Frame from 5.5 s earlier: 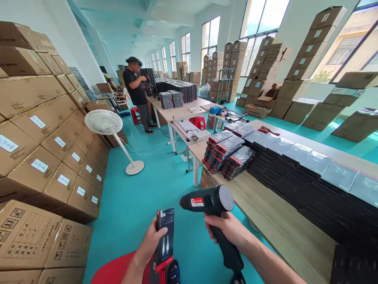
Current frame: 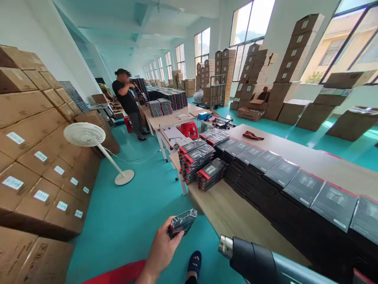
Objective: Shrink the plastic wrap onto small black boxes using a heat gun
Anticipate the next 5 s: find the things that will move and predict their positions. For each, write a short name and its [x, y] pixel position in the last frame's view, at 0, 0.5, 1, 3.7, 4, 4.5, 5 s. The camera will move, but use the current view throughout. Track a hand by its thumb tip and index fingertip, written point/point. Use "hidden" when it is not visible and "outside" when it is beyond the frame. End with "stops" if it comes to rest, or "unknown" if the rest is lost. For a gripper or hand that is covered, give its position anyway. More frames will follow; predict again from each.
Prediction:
small black plastic-wrapped box: [182, 223] outside outside hidden outside outside [115, 277]
left hand: [184, 231]/[185, 222] outside/[158, 278] outside unknown

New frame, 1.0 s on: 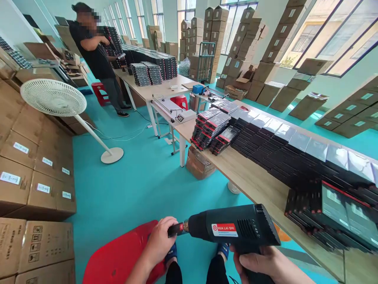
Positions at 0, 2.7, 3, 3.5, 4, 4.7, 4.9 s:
black heat gun: [236, 230] [229, 234] [244, 221] [236, 215] [241, 208] [247, 200] [233, 203]
small black plastic-wrapped box: [177, 230] hidden [174, 219] [186, 219] [174, 213] [185, 223] [187, 225]
right hand: [240, 257]/[233, 257] [243, 269]/[234, 260] [252, 240]/[239, 239] [247, 239]/[235, 234] unknown

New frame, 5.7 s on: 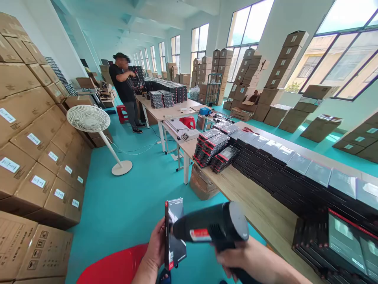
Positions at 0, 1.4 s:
black heat gun: [213, 227] [219, 234]
small black plastic-wrapped box: [175, 234] [166, 229]
left hand: [170, 218]/[177, 218] [156, 217]/[171, 210]
right hand: [221, 261]/[221, 257] [228, 274]/[229, 276]

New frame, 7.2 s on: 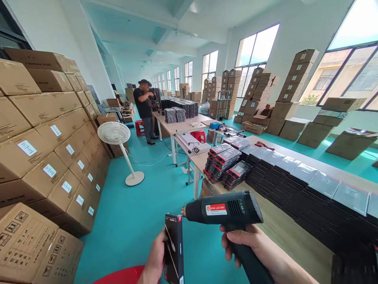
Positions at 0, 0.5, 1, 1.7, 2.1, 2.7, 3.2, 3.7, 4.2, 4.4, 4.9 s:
black heat gun: [227, 215] [239, 226] [250, 237] [216, 247] [227, 232] [221, 242] [226, 227] [223, 230] [217, 206] [212, 250] [223, 228]
small black plastic-wrapped box: [174, 248] [159, 253] [180, 245] [175, 241] [180, 245] [173, 239] [174, 243] [170, 246] [170, 247] [167, 240] [170, 232]
left hand: [173, 228]/[176, 235] [155, 229]/[167, 228] [178, 225]/[188, 228] [172, 224]/[180, 222] [175, 225]/[184, 228] [165, 227]/[174, 220] [167, 230]/[175, 227] [164, 229]/[173, 227] [165, 227]/[177, 227] [163, 224]/[172, 221] [162, 219]/[171, 211]

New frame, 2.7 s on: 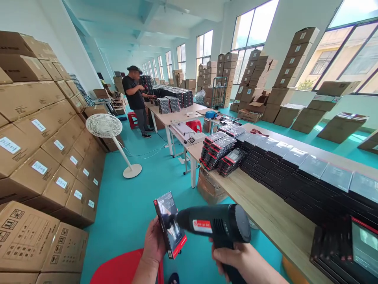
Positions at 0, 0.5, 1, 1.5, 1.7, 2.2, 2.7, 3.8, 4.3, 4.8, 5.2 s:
black heat gun: [215, 225] [219, 211] [216, 214] [210, 192] [206, 233] [217, 212] [205, 240] hidden hidden hidden [209, 216]
small black plastic-wrapped box: [170, 225] [171, 228] [167, 232] [167, 232] [165, 227] [167, 219] [159, 225] [151, 217] [156, 216] [164, 209] [164, 214]
left hand: [162, 215]/[171, 208] [164, 217]/[172, 214] [161, 217]/[170, 215] [162, 215]/[173, 214] [160, 213]/[169, 209] [159, 208]/[168, 200] [154, 211]/[164, 204] [143, 212]/[148, 201] [147, 212]/[151, 201] [166, 214]/[163, 206] [168, 219]/[167, 210]
right hand: [217, 251]/[213, 246] [219, 241]/[218, 239] [215, 234]/[211, 230] [209, 215]/[206, 211] [222, 260]/[221, 254] [213, 239]/[210, 233] [225, 268]/[223, 259] unknown

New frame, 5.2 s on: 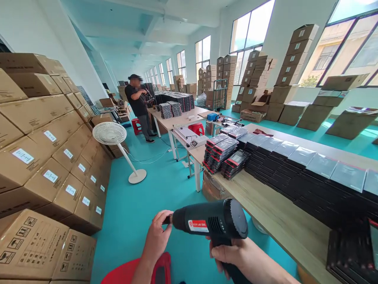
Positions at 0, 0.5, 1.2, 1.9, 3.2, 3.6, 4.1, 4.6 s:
black heat gun: [211, 222] [202, 222] [219, 219] [214, 210] [210, 251] [187, 256] [205, 241] [217, 236]
small black plastic-wrapped box: [168, 219] [164, 219] [164, 223] [172, 223] [163, 245] [159, 244] [159, 241] [159, 239]
left hand: [172, 224]/[170, 215] [171, 223]/[170, 214] [168, 227]/[173, 218] [167, 227]/[167, 221] [158, 222]/[164, 219] [155, 216]/[160, 220] unknown
right hand: [215, 250]/[212, 246] [212, 248]/[209, 241] [224, 243]/[219, 237] [214, 236]/[212, 231] [222, 283]/[215, 274] [205, 280]/[200, 272] [203, 276]/[203, 269] [219, 249]/[215, 249]

